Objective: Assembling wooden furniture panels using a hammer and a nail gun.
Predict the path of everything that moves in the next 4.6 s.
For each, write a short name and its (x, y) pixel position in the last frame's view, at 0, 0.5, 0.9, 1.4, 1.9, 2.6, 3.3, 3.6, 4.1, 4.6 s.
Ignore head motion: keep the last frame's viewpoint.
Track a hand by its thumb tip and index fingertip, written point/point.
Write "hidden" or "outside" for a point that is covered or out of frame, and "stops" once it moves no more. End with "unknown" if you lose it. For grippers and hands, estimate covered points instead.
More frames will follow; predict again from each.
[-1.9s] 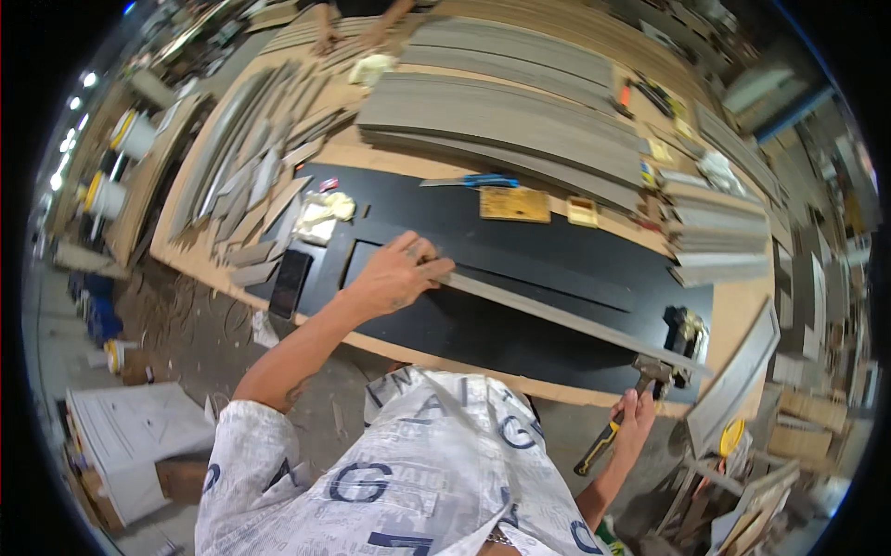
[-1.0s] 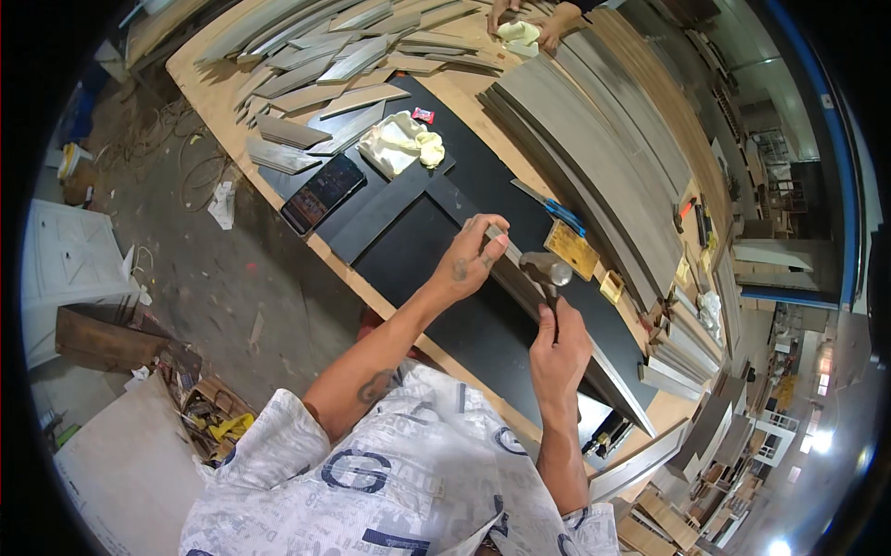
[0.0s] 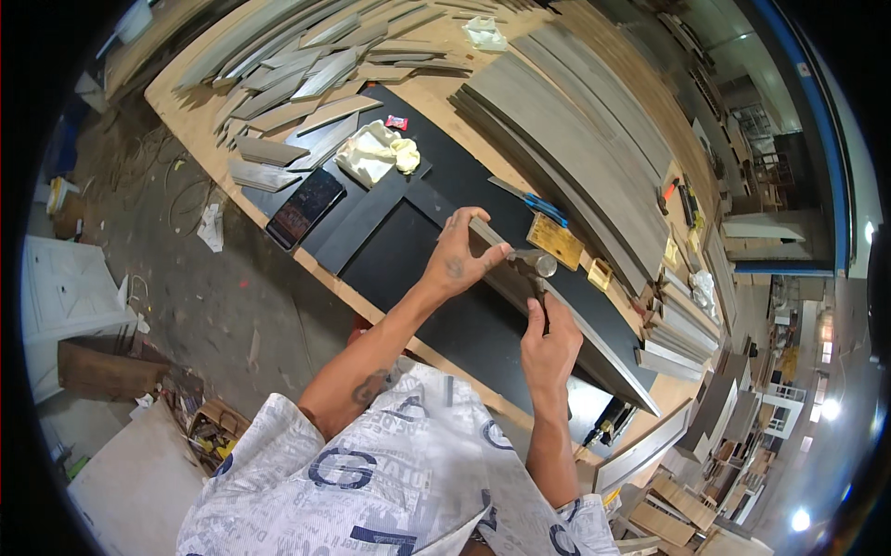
hammer with yellow and black handle: (543, 306) (560, 363) (544, 390) (544, 390) (544, 390) (544, 390) (544, 390) (541, 371) (556, 305) (477, 254)
grey framed cabinet door panel: (574, 327) (562, 316) (557, 313) (548, 297) (518, 326) (474, 405) (496, 360) (497, 352) (492, 336) (488, 338)
left hand: (500, 244)/(485, 224) (483, 224)/(482, 216) (452, 217)/(445, 198) (499, 251)/(485, 240) (549, 343)/(532, 300) (320, 283)/(338, 270) (409, 237)/(390, 214) (427, 266)/(403, 227) (443, 259)/(416, 233) (450, 258)/(421, 233)
right hand: (533, 304)/(543, 292) (554, 363)/(564, 356) (596, 384)/(620, 397) (629, 353)/(635, 357) (647, 385)/(642, 378) (579, 463)/(581, 472) (577, 434)/(585, 434) (534, 380)/(541, 360) (539, 300)/(546, 288) (481, 253)/(470, 231)

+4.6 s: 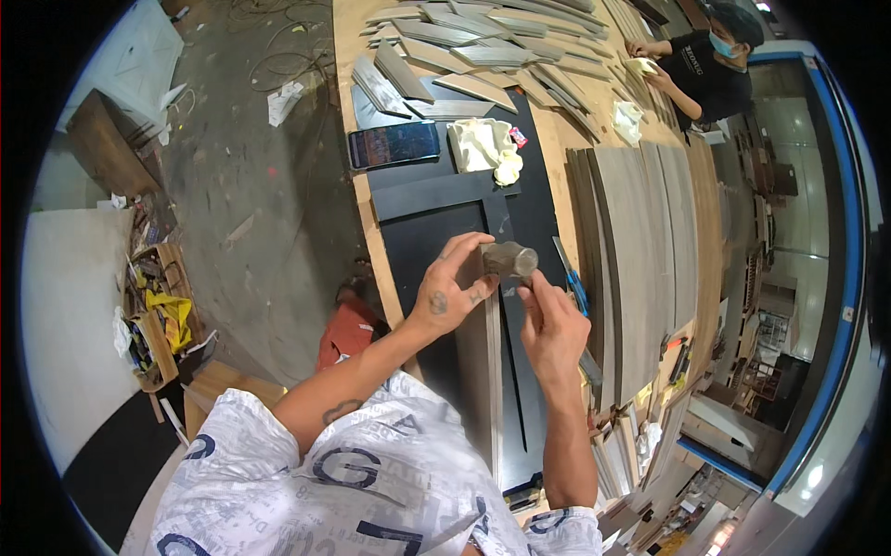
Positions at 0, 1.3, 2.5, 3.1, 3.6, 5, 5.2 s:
hammer with yellow and black handle: (533, 293) (496, 405) (559, 532) (504, 515) (501, 495) outside (500, 555)
grey framed cabinet door panel: (483, 368) (478, 398) (491, 450) (489, 425) (492, 423) (504, 470) (499, 465)
left hand: (499, 280)/(489, 241) (470, 231)/(468, 210) (475, 470)/(492, 493) (476, 362)/(498, 395) (473, 354)/(497, 393) (494, 492)/(508, 509) (489, 488)/(503, 504)
right hand: (528, 294)/(535, 271) (532, 476)/(539, 469) (535, 535)/(546, 529) (482, 512)/(485, 514) (485, 489)/(483, 496) (497, 555)/outside (488, 548)/(480, 552)

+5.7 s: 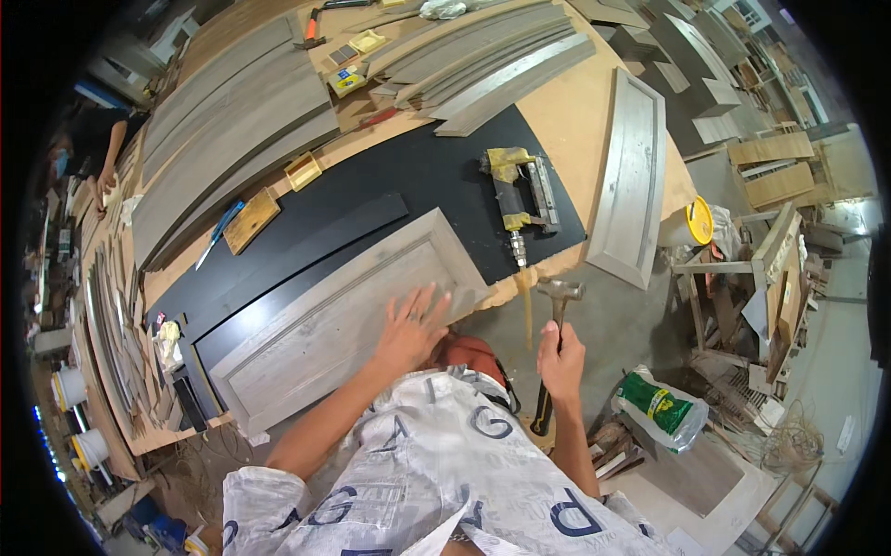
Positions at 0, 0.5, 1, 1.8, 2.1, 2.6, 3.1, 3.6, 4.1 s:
hammer with yellow and black handle: (555, 347) (543, 342) (539, 324) (472, 221) (480, 219) stops
grey framed cabinet door panel: (348, 322) (357, 303) (348, 331) (319, 339) (315, 350) (273, 380) (366, 330) (647, 241) (668, 176)
left hand: (442, 334)/(449, 297) (465, 312)/(475, 285) (435, 259)/(422, 233) (487, 333)/(492, 322) (318, 335)/(308, 329) (243, 400)/(238, 414) (220, 379)/(219, 372) (567, 186)/(547, 162) (608, 198)/(590, 165)
right hand: (552, 325)/(550, 340) (529, 325)/(533, 338) (524, 306)/(533, 319) (500, 250)/(497, 240) (488, 310)/(501, 298) (497, 301)/(515, 313) (568, 310)/(566, 339) (620, 404)/(606, 415) (598, 311)/(584, 324)

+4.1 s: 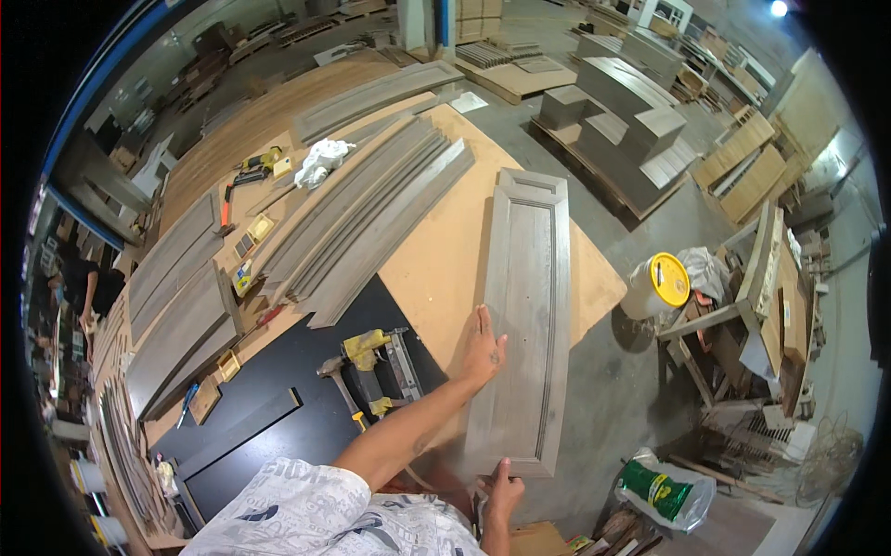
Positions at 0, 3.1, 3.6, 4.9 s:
grey framed cabinet door panel: (526, 322) (546, 305) stops
long mitered wood strip: hidden (366, 512) (359, 522) (347, 528)
left hand: (503, 338)/(476, 308) (306, 475)/(305, 452) (307, 478)/(303, 456) (301, 478)/(298, 457)
right hand: (507, 460)/(499, 471) outside/(395, 539) outside/(387, 547) outside/(375, 551)

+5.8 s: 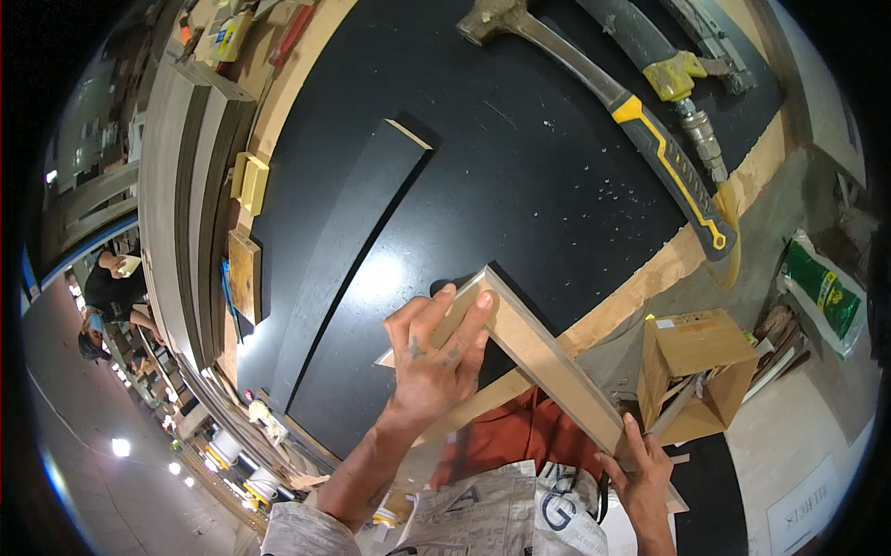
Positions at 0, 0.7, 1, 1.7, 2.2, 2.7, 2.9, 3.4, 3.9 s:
yellow pneumatic nail gun: (675, 49) outside (621, 190) (688, 167) (606, 247) (601, 243) (595, 244) (581, 84) (581, 84)
short mitered wood strip: (439, 320) (436, 319) (425, 330) (448, 321) (437, 325) (439, 324) (437, 326) (357, 374) (309, 436)
long mitered wood strip: (574, 389) (592, 392) (586, 402) (606, 406) (593, 396) (594, 390) (594, 389) (547, 326) (412, 333)
left hand: (477, 334)/(491, 302) (486, 333)/(497, 298) (473, 335)/(482, 304) (488, 332)/(501, 297) (483, 335)/(496, 300) (487, 336)/(499, 300) (487, 335)/(498, 299) (397, 352)/(382, 327) (325, 421)/(307, 417)
right hand: (599, 461)/(628, 417) (624, 21)/outside (665, 270)/(694, 195) (699, 177)/(738, 147) (602, 263)/(666, 225) (602, 263)/(661, 228) (601, 252)/(660, 216) (608, 428)/(620, 364) (416, 369)/(366, 350)

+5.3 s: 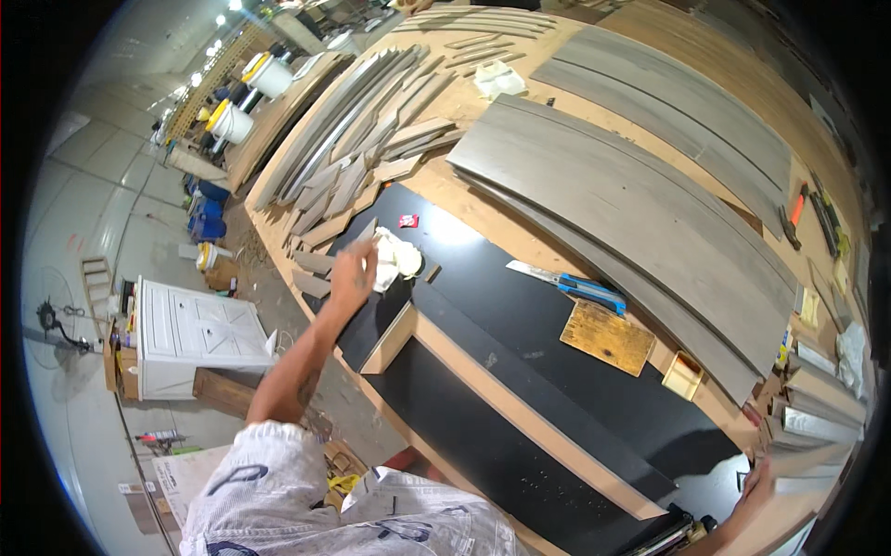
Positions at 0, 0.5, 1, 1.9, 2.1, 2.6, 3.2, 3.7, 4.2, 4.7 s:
short mitered wood strip: (359, 243) (333, 220) (442, 321) (556, 517) stops
long mitered wood strip: hidden outside outside outside (506, 553) (495, 542) (494, 542) (496, 545) (498, 546) outside
left hand: (374, 253)/(376, 244) (342, 224)/(338, 214) (449, 325)/(471, 319) (553, 530)/(580, 523) (553, 533)/(577, 523) (547, 529)/(571, 517) (545, 532)/(568, 517) (542, 531)/(567, 519) (537, 521)/(566, 528) (550, 523)/(574, 532)
right hand: (767, 464)/(763, 461) outside outside outside outside outside outside outside outside outside

